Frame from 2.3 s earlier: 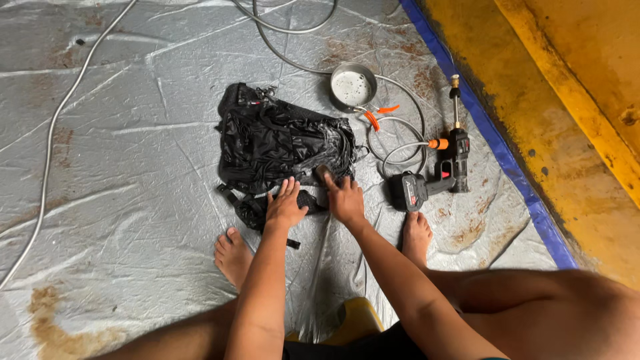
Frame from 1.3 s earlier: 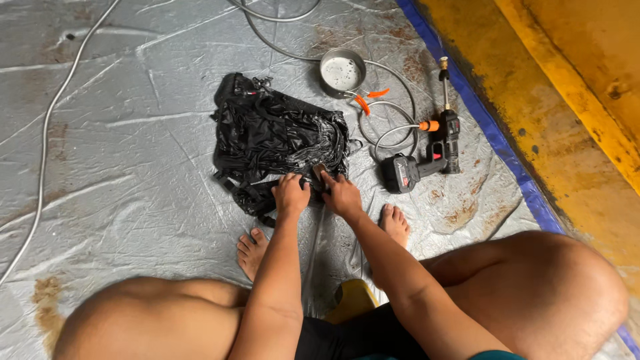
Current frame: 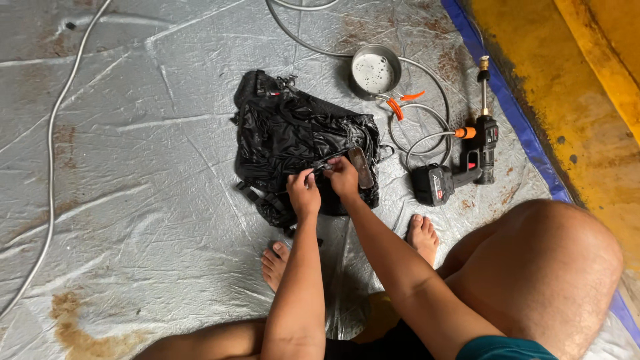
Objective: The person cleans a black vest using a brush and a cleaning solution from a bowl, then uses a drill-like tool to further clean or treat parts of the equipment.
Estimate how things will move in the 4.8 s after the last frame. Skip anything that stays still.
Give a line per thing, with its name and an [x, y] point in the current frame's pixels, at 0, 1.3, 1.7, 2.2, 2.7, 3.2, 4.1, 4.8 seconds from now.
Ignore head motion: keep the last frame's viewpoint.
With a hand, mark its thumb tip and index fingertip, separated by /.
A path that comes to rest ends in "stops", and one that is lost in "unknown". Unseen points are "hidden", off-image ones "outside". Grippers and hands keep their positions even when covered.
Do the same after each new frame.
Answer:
left hand: [311, 175]/[312, 171] [325, 171]/[320, 167] [323, 176]/[319, 163] [318, 170]/[315, 166] [319, 169]/[318, 168] [317, 171]/[322, 163] [323, 164]/[322, 161] [319, 159]/[314, 155]
right hand: [324, 171]/[329, 162] [327, 160]/[326, 156] [328, 160]/[326, 159] [328, 164]/[327, 163] [331, 153]/[329, 143] [323, 170]/[327, 166] [332, 165]/[333, 164] [333, 160]/[331, 160]

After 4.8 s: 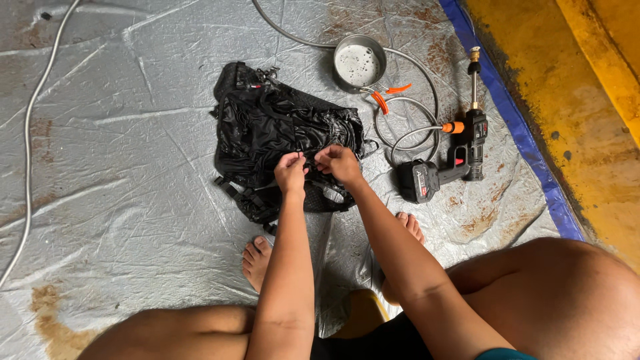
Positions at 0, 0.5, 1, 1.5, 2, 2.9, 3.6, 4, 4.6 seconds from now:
left hand: [305, 156]/[301, 152] [307, 156]/[307, 151] [307, 151]/[311, 145] [311, 160]/[317, 150] [301, 162]/[298, 146] [308, 162]/[309, 157] [307, 155]/[307, 151] [305, 151]/[308, 158] [311, 163]/[303, 154]
right hand: [318, 157]/[316, 157] [320, 154]/[319, 154] [315, 166]/[315, 162] [314, 164]/[328, 134] [307, 164]/[313, 145] [310, 154]/[310, 155] [315, 157]/[316, 149] [308, 159]/[305, 154] [314, 159]/[311, 152]

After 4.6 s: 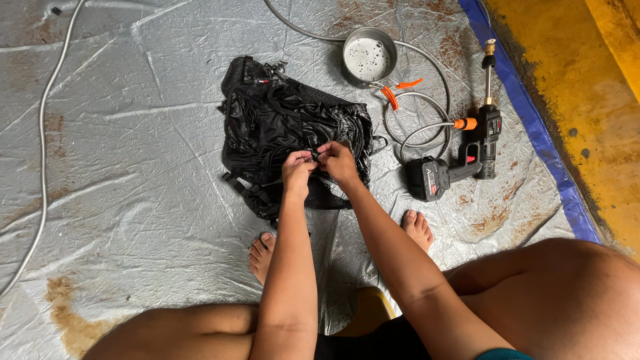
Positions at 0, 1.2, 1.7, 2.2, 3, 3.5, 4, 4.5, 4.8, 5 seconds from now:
left hand: [317, 162]/[309, 152] [314, 158]/[308, 151] [318, 161]/[314, 158] [306, 167]/[302, 153] [306, 165]/[303, 156] [296, 142]/[294, 139] [301, 105]/[309, 88] [311, 144]/[307, 131] [315, 141]/[312, 135] [311, 127]/[314, 136]
right hand: [320, 157]/[317, 150] [314, 162]/[320, 156] [318, 161]/[322, 152] [318, 167]/[317, 155] [314, 170]/[314, 159] [312, 109]/[321, 109] [308, 125]/[311, 120] [324, 134]/[317, 124] [316, 141]/[315, 133] [317, 142]/[316, 137]

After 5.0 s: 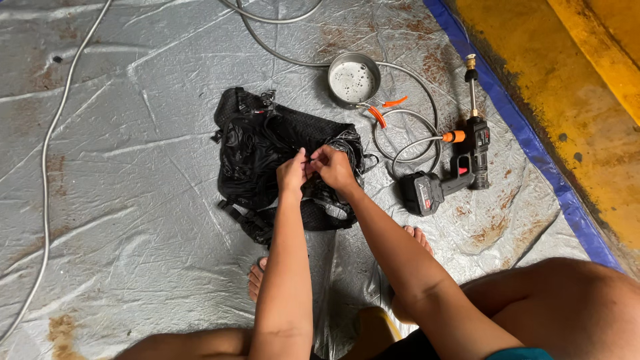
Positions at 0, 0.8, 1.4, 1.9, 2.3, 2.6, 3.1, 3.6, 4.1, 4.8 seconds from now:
left hand: [306, 149]/[309, 156] [310, 149]/[307, 151] [311, 147]/[305, 149] [310, 152]/[309, 146] [313, 154]/[310, 149] [313, 155]/[310, 154] [309, 152]/[305, 151] [305, 152]/[301, 149] [299, 149]/[292, 142] [302, 153]/[298, 148]
right hand: [312, 163]/[311, 158] [313, 162]/[314, 160] [312, 156]/[312, 149] [318, 157]/[318, 155] [315, 152]/[315, 150] [315, 153]/[315, 150] [317, 153]/[316, 155] [313, 159]/[314, 156] [315, 161]/[316, 160] [315, 150]/[315, 153]

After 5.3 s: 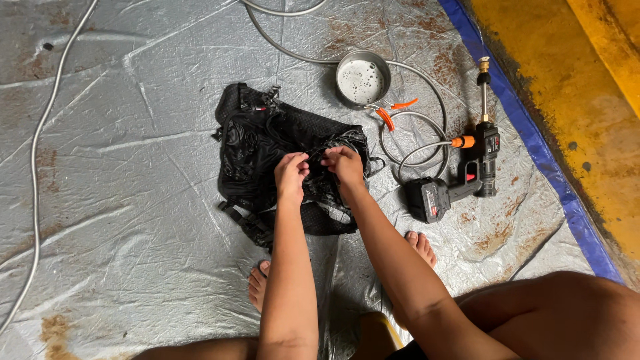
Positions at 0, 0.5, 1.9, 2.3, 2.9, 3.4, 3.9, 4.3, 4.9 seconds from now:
left hand: [306, 154]/[304, 152] [309, 158]/[304, 150] [305, 154]/[306, 151] [302, 144]/[301, 140] [303, 134]/[301, 127] [307, 143]/[307, 134] stops
right hand: [327, 150]/[326, 152] [319, 158]/[326, 151] [315, 153]/[315, 154] [317, 143]/[316, 142] [312, 136]/[313, 122] [327, 152]/[320, 150] [313, 149]/[317, 145] [312, 148]/[313, 146] [322, 145]/[324, 132]

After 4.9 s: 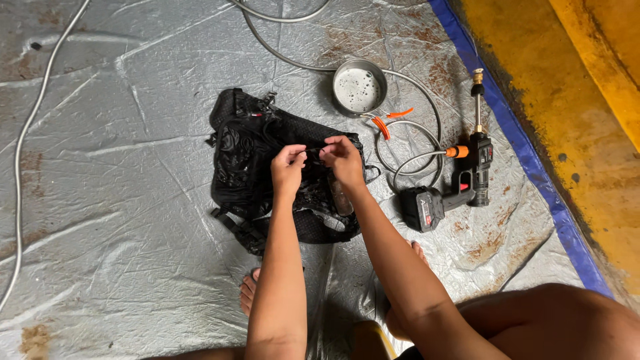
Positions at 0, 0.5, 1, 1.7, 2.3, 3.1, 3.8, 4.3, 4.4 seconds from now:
right hand: [321, 154]/[324, 141] [322, 159]/[319, 148] [320, 157]/[318, 154] [323, 161]/[323, 156] [320, 170]/[324, 157] [312, 174]/[314, 169] [322, 156]/[324, 152] [321, 161]/[319, 169] [319, 160]/[319, 169]

